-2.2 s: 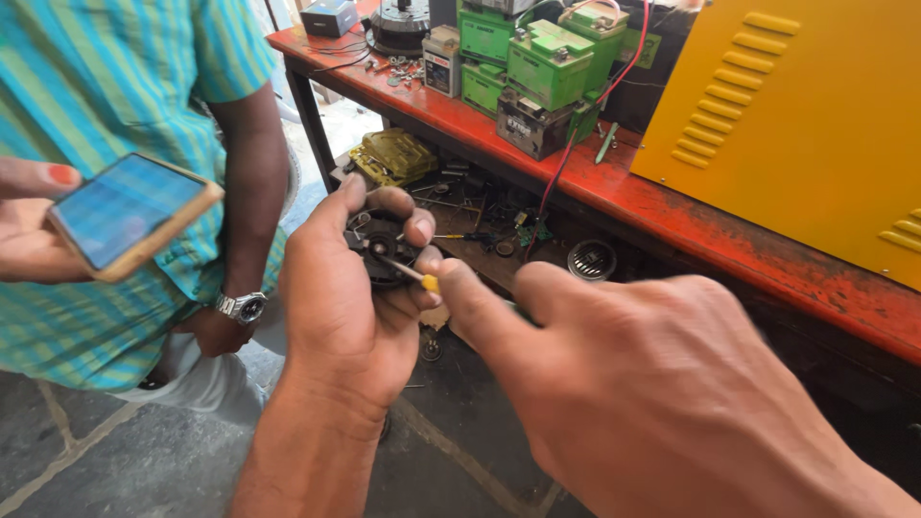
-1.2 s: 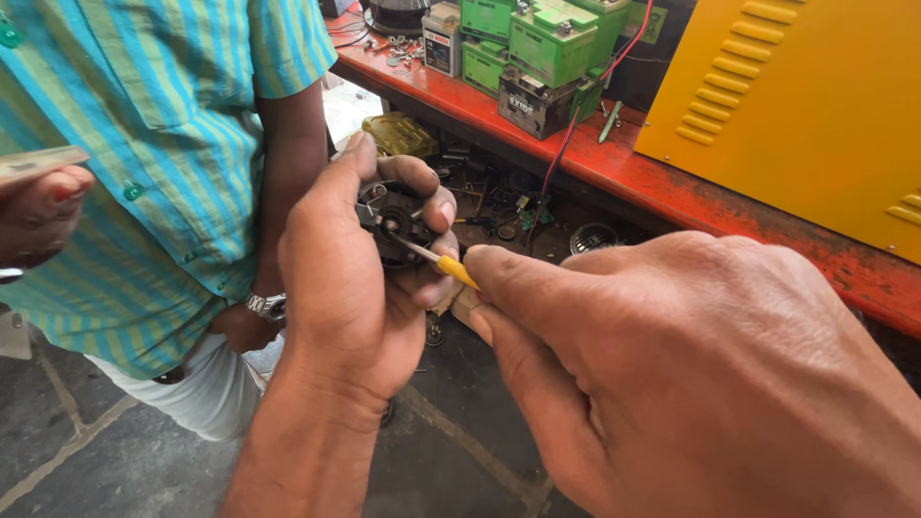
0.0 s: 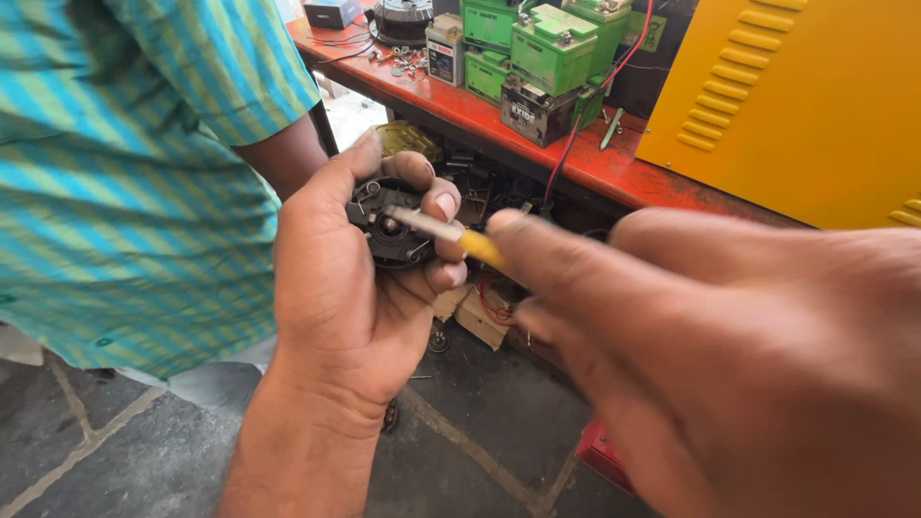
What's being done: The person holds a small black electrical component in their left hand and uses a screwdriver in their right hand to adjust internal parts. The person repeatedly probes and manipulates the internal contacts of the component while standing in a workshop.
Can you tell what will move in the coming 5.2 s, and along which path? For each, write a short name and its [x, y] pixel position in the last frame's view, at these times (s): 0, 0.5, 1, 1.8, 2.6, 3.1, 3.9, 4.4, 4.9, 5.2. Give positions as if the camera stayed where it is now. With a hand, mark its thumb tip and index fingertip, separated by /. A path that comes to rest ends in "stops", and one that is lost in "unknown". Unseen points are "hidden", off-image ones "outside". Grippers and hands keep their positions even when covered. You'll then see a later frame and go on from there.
small round black electrical component: [390, 224] [388, 225] [396, 236] [397, 250] [383, 230] [377, 231] [383, 236] [355, 229] [350, 220] [359, 219]
green and yellow screwdriver: [497, 256] [538, 273] [502, 261] [487, 276] [556, 268] [520, 290] [473, 278] [501, 277] [463, 307] [466, 303]
left hand: [361, 136]/[414, 165] [346, 140]/[415, 173] [351, 123]/[453, 175] [388, 155]/[429, 217] [343, 139]/[405, 179] [350, 149]/[407, 167] [342, 138]/[408, 200] [282, 155]/[351, 170] [257, 144]/[349, 162] [268, 142]/[368, 166]
right hand: [558, 330]/[516, 224] [548, 322]/[538, 226] [548, 324]/[513, 237] [517, 326]/[497, 282] [523, 296]/[545, 232] [510, 331]/[520, 279] [488, 314]/[490, 302] [484, 333]/[497, 259] [481, 357]/[473, 282] [479, 348]/[479, 282]

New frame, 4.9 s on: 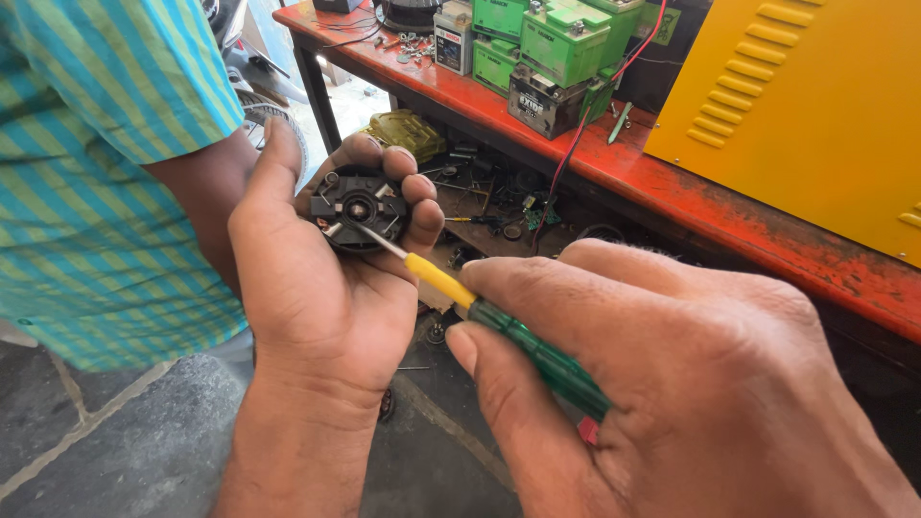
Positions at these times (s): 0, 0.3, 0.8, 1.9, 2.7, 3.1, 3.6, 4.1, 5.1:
small round black electrical component: [360, 210] [369, 210] [382, 213] [398, 247] [371, 211] [369, 211] [373, 222] [373, 238] [364, 211]
green and yellow screwdriver: [473, 302] [476, 298] [486, 296] [449, 290] [495, 289] [478, 280] [451, 270] [429, 271] [474, 253]
left hand: [269, 129]/[361, 150] [279, 128]/[380, 155] [304, 127]/[394, 165] [375, 166]/[420, 202] [296, 128]/[376, 153] [285, 117]/[384, 152] [312, 127]/[390, 171] [335, 144]/[392, 192] [313, 167]/[369, 164]
right hand: [490, 353]/[484, 277] [488, 344]/[490, 277] [500, 338]/[494, 281] [526, 369]/[556, 321] [520, 351]/[515, 258] [510, 344]/[499, 262] [489, 330]/[520, 320] [543, 345]/[563, 311] [490, 301]/[486, 246]

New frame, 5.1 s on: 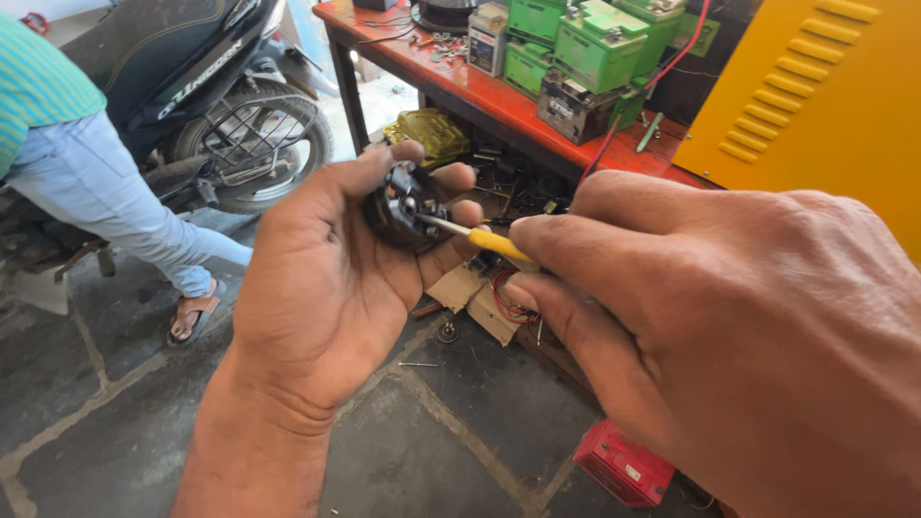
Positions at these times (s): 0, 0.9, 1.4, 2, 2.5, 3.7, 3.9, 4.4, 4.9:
small round black electrical component: [407, 206] [283, 306] [294, 373] [344, 416] [336, 417] [393, 408] [394, 407] [384, 432] [390, 446]
green and yellow screwdriver: [518, 253] [380, 344] [368, 387] [425, 408] [436, 390] [513, 402] [516, 398] [525, 398] [527, 391]
left hand: [364, 159]/[416, 161] [181, 234]/[320, 275] [196, 308]/[324, 339] [268, 369]/[373, 401] [247, 379]/[359, 391] [327, 361]/[414, 387] [330, 360]/[416, 389] [327, 380]/[406, 407] [333, 392]/[411, 425]
right hand: [531, 301]/[529, 247] [416, 364]/[396, 329] [404, 400]/[395, 381] [434, 404]/[431, 379] [459, 390]/[451, 377] [504, 439]/[494, 388] [513, 434]/[503, 384] [517, 429]/[505, 381] [525, 416]/[509, 367]

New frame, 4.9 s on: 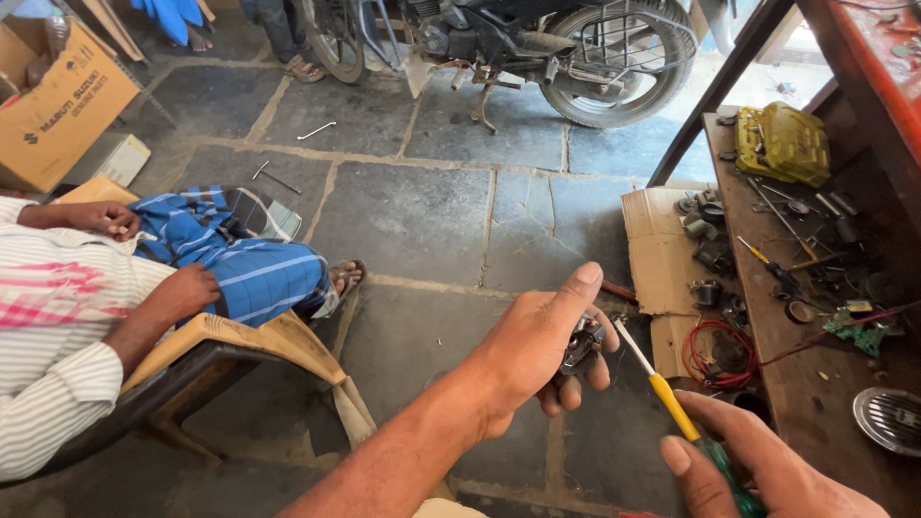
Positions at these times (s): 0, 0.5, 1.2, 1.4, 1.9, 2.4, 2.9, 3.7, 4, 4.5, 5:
small round black electrical component: [580, 344] [586, 357] [620, 326] [635, 333] [638, 325] [623, 290] [537, 183] [619, 179] [628, 209] [610, 179] [595, 136]
green and yellow screwdriver: [696, 439] [702, 456] [726, 440] [720, 450] [728, 445] [730, 410] [674, 308] [706, 318] [690, 298] [652, 270] [671, 265]
left hand: [585, 266]/[604, 348] [596, 288]/[611, 359] [629, 259]/[654, 325] [642, 267]/[664, 335] [646, 263]/[661, 330] [628, 215]/[659, 281] [512, 64]/[595, 133] [603, 59]/[670, 145] [625, 99]/[673, 182] [598, 74]/[656, 144] [545, 11]/[641, 91]
right hand: [675, 451]/[697, 405] [674, 451]/[695, 415] [706, 445]/[713, 383] [697, 453]/[699, 396] [716, 456]/[715, 397] [718, 433]/[741, 371] [695, 370]/[700, 274] [708, 377]/[727, 290] [702, 392]/[722, 303] [669, 420]/[704, 287] [674, 378]/[713, 268]

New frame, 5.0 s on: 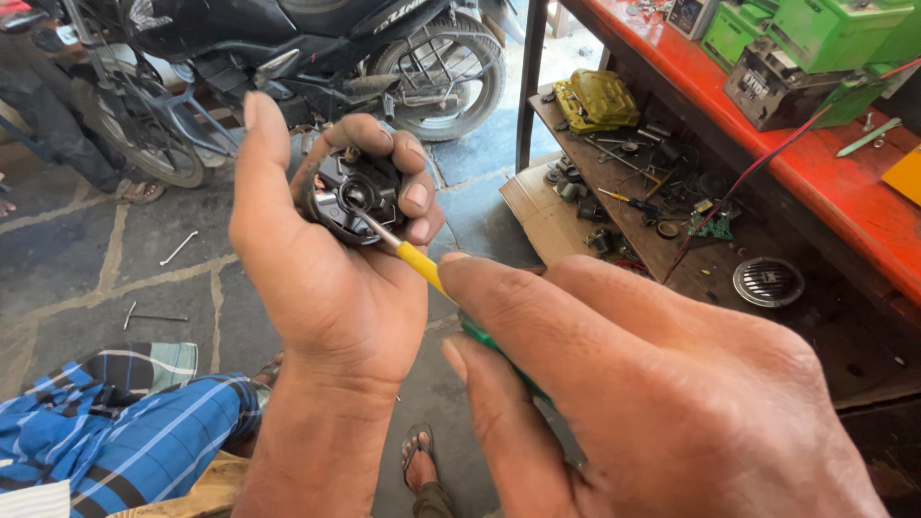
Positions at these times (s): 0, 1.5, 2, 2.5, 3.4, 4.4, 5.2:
small round black electrical component: [355, 196] [324, 189] [306, 186] [320, 194] [386, 202] [441, 298] [462, 308]
green and yellow screwdriver: [442, 285] [402, 246] [439, 216] [496, 237] [534, 220] [554, 315] [558, 324]
left hand: [252, 116]/[367, 148] [240, 113]/[316, 136] [198, 82]/[326, 121] [224, 64]/[357, 146] [357, 114]/[413, 170] [431, 218]/[474, 278] [469, 251]/[486, 289]
right hand: [488, 374]/[472, 272] [476, 378]/[438, 238] [497, 285]/[448, 195] [516, 266]/[473, 210] [569, 223]/[535, 207] [573, 339]/[564, 325] [566, 342]/[565, 328]

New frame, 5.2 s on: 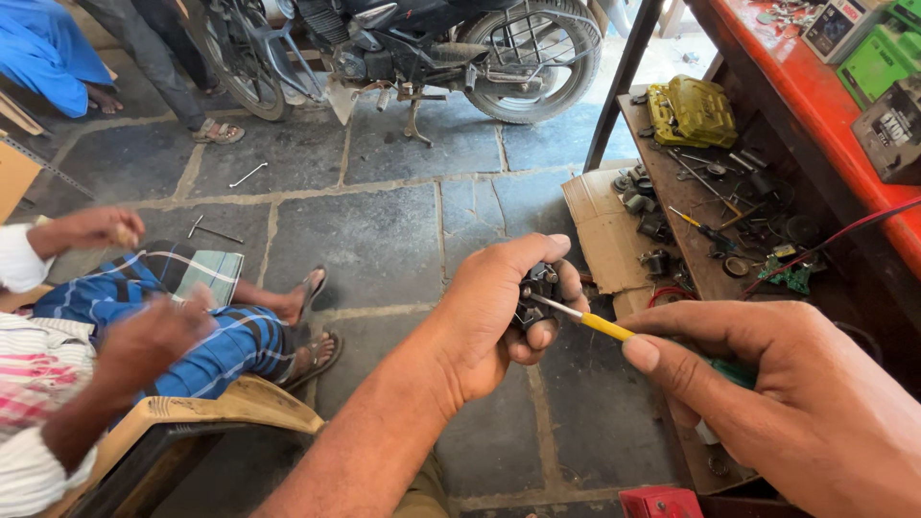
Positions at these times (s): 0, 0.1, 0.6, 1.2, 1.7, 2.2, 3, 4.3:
small round black electrical component: [535, 295] [536, 294] [540, 279] [522, 256] [496, 205] [480, 152] [497, 215] [514, 186]
green and yellow screwdriver: [629, 337] [630, 338] [643, 352] [672, 310] [675, 263] [628, 258] [580, 310] [570, 268]
left hand: [557, 240]/[566, 283] [555, 242]/[567, 287] [550, 209]/[564, 263] [526, 200]/[544, 221] [474, 141]/[512, 159] [438, 87]/[500, 87] [485, 144]/[507, 171] [490, 103]/[519, 132]
right hand: [638, 357]/[632, 343] [641, 359]/[634, 351] [636, 377]/[638, 343] [658, 339]/[666, 309] [675, 306]/[689, 241] [638, 335]/[677, 224] [595, 357]/[610, 281] [580, 381]/[600, 268]

